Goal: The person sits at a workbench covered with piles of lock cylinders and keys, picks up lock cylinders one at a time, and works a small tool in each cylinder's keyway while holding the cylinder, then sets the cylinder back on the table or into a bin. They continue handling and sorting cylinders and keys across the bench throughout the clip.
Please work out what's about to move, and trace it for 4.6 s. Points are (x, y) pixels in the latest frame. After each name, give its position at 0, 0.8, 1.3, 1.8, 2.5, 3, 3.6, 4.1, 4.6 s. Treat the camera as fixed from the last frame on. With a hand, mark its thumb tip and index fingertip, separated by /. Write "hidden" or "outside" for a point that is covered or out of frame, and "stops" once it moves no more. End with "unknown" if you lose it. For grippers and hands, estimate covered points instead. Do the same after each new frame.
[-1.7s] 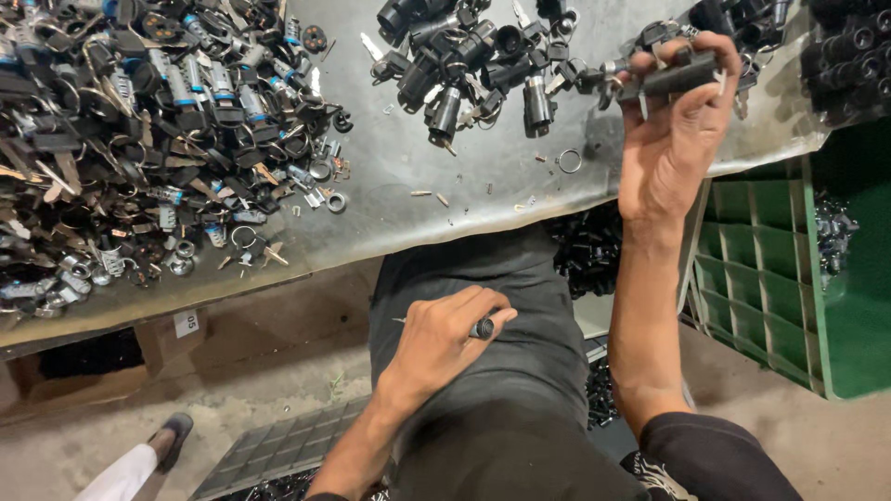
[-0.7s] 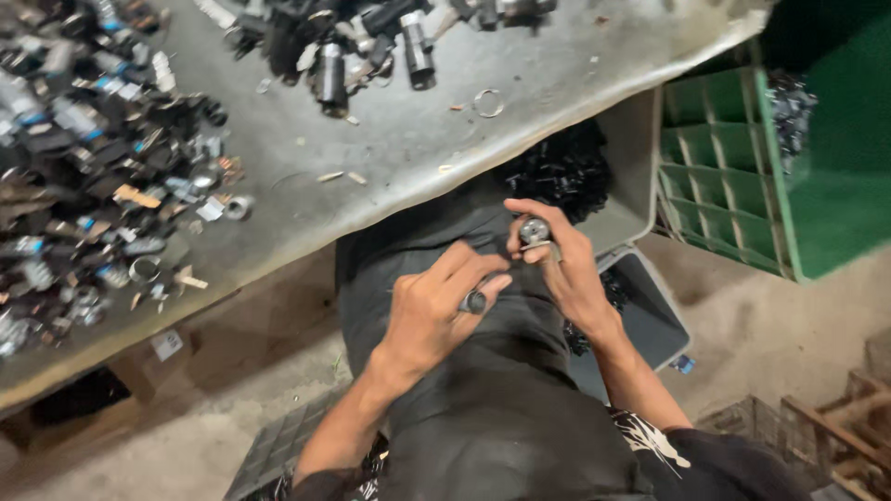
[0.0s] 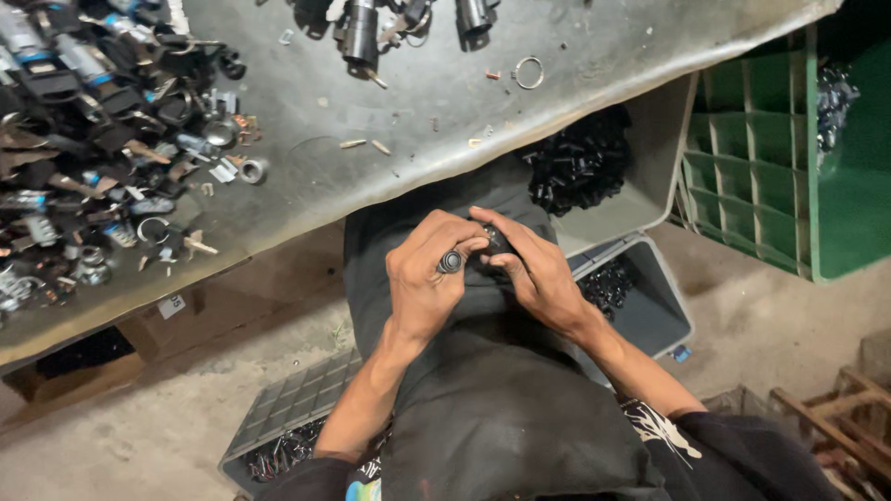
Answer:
small screwdriver with black cap: (450, 262) (423, 263) (396, 277) (414, 262) (387, 261) (425, 251) (407, 275) (408, 255) (403, 256)
black lock cylinder with keys: (491, 239) (679, 280) hidden hidden hidden hidden hidden hidden hidden
black lock cylinder with keys: hidden hidden outside (573, 199) (503, 215) (632, 280) hidden hidden hidden
black lock cylinder with silver end: (473, 19) (473, 19) (473, 19) (473, 19) (473, 19) (473, 19) (498, 21) outside hidden
left hand: (474, 238)/(478, 231) (455, 229)/(454, 223) (428, 242)/(427, 236) (460, 238)/(466, 236) (431, 230)/(437, 228) (468, 227)/(471, 222) (445, 246)/(443, 242) (443, 225)/(437, 219) (434, 227)/(428, 221)
right hand: (494, 251)/(481, 208) (670, 270)/(683, 259) (582, 8)/outside (533, 219)/(567, 167) (483, 224)/(480, 188) (621, 274)/(627, 258) (482, 31)/outside outside outside

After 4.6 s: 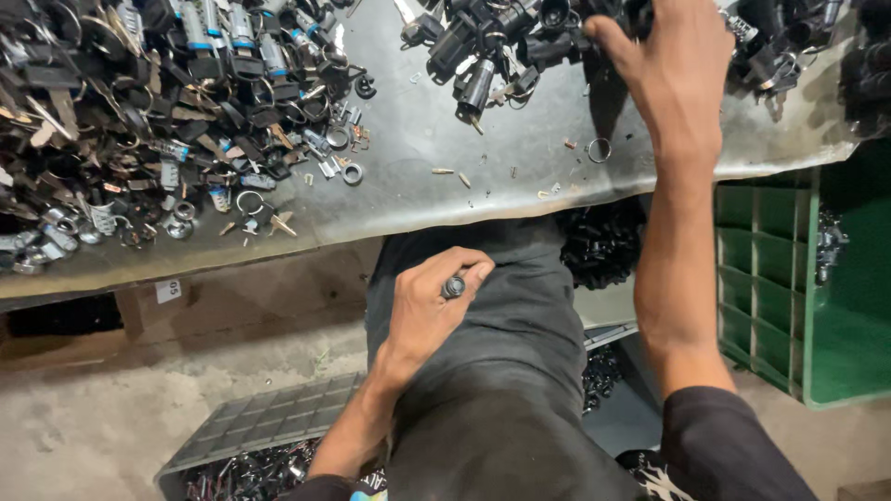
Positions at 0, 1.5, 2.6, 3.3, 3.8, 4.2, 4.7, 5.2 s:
small screwdriver with black cap: (452, 287) (467, 309) (378, 372) (423, 482) (450, 482) (440, 404) (378, 338) (398, 325)
black lock cylinder housing: hidden hidden (521, 334) (535, 371) (529, 392) (533, 367) (510, 339) (520, 333)
left hand: (488, 266)/(483, 260) (502, 289)/(497, 282) (367, 390)/(419, 375) outside/(471, 466) (483, 486)/(505, 458) (474, 401)/(487, 396) (394, 325)/(424, 341) (412, 320)/(438, 333)

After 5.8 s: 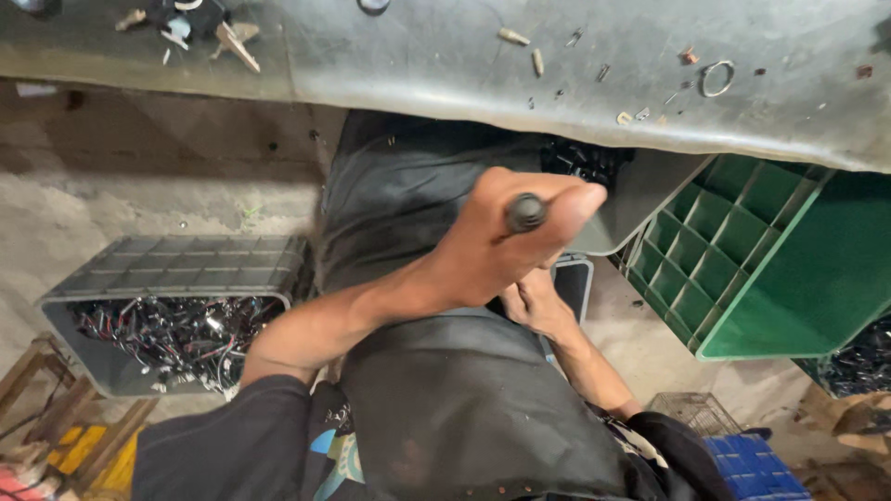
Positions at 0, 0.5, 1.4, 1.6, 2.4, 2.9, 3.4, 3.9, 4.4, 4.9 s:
small screwdriver with black cap: (525, 213) (460, 260) (496, 253) (533, 250) (491, 295) (347, 246) (434, 205) outside (298, 78) (488, 83)
black lock cylinder housing: hidden hidden hidden hidden hidden (552, 214) (563, 165) (590, 81) (591, 112) (573, 181)
silver and blue lock core with key: hidden hidden hidden hidden hidden hidden (496, 175) outside hidden hidden
left hand: (582, 196)/(530, 239) (527, 270)/(502, 272) (554, 257)/(536, 286) (587, 256)/(571, 272) (561, 298)/(520, 307) (437, 223)/(420, 229) (486, 185)/(478, 157) outside (340, 6)/(325, 2) (526, 67)/(520, 47)
right hand: (502, 277)/(497, 259) (508, 308)/(499, 267) (507, 313)/(501, 280) (504, 315)/(500, 283) (507, 317)/(505, 293) (552, 232)/(525, 202) (613, 197)/(566, 128) (650, 82)/(598, 49) (599, 130)/(589, 69) (560, 185)/(579, 149)

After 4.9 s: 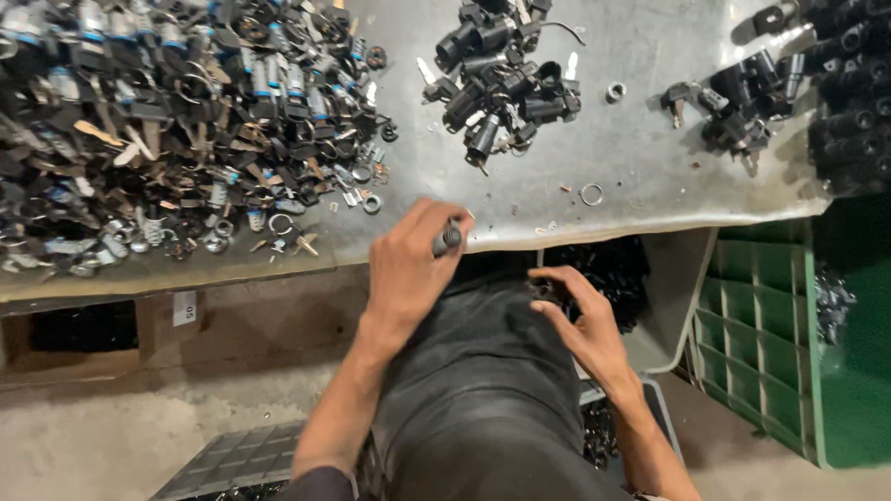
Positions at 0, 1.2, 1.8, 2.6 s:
small screwdriver with black cap: (447, 239) (439, 214) (446, 215) (447, 208)
wide black ignition lock: (464, 106) (464, 106) (455, 110) (450, 129)
left hand: (468, 225)/(459, 216) (449, 221)/(438, 193) (454, 225)/(441, 196) (458, 218)/(440, 192)
right hand: (539, 297)/(544, 268) (507, 176)/(510, 135) (472, 181)/(478, 92) (510, 53)/(513, 10)

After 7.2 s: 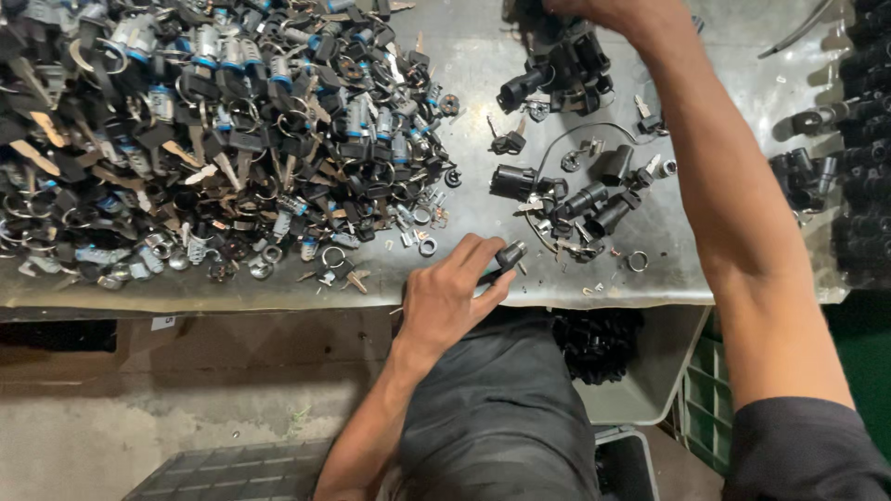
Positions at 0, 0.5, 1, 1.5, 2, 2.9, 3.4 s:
small screwdriver with black cap: (504, 260) (506, 258) (507, 257) (507, 259) (520, 296) (558, 389) (584, 410)
bunch of locks with green tie: hidden hidden hidden (715, 12) (659, 314) (600, 399) (666, 484)
left hand: (510, 274)/(499, 246) (512, 273)/(502, 245) (512, 272)/(502, 244) (512, 273)/(503, 242) (550, 307)/(550, 281) (585, 393)/(592, 350) (593, 429)/(614, 393)

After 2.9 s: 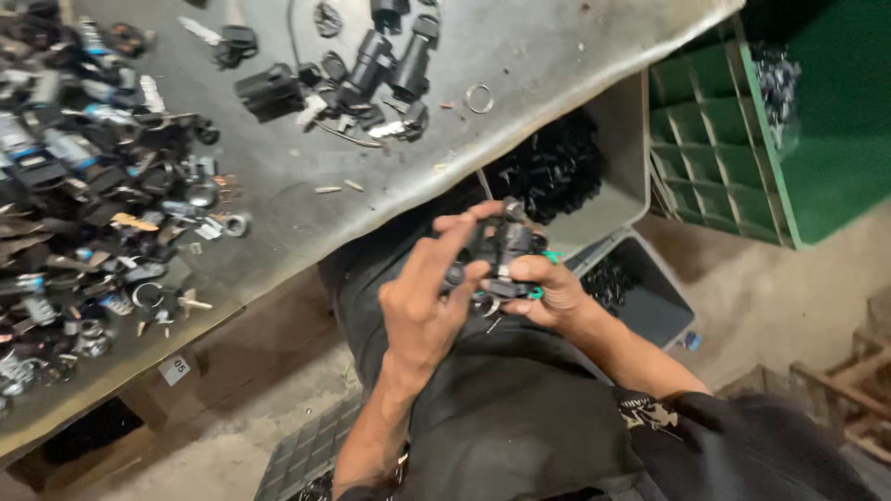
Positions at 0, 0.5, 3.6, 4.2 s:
small screwdriver with black cap: (452, 276) (506, 272) (398, 304) (414, 291)
bunch of locks with green tie: (508, 257) (646, 275) hidden hidden
left hand: (486, 262)/(466, 218) (526, 283)/(527, 239) (421, 289)/(406, 278) (439, 273)/(425, 261)
right hand: (519, 269)/(486, 216) (655, 281)/(644, 253) outside outside

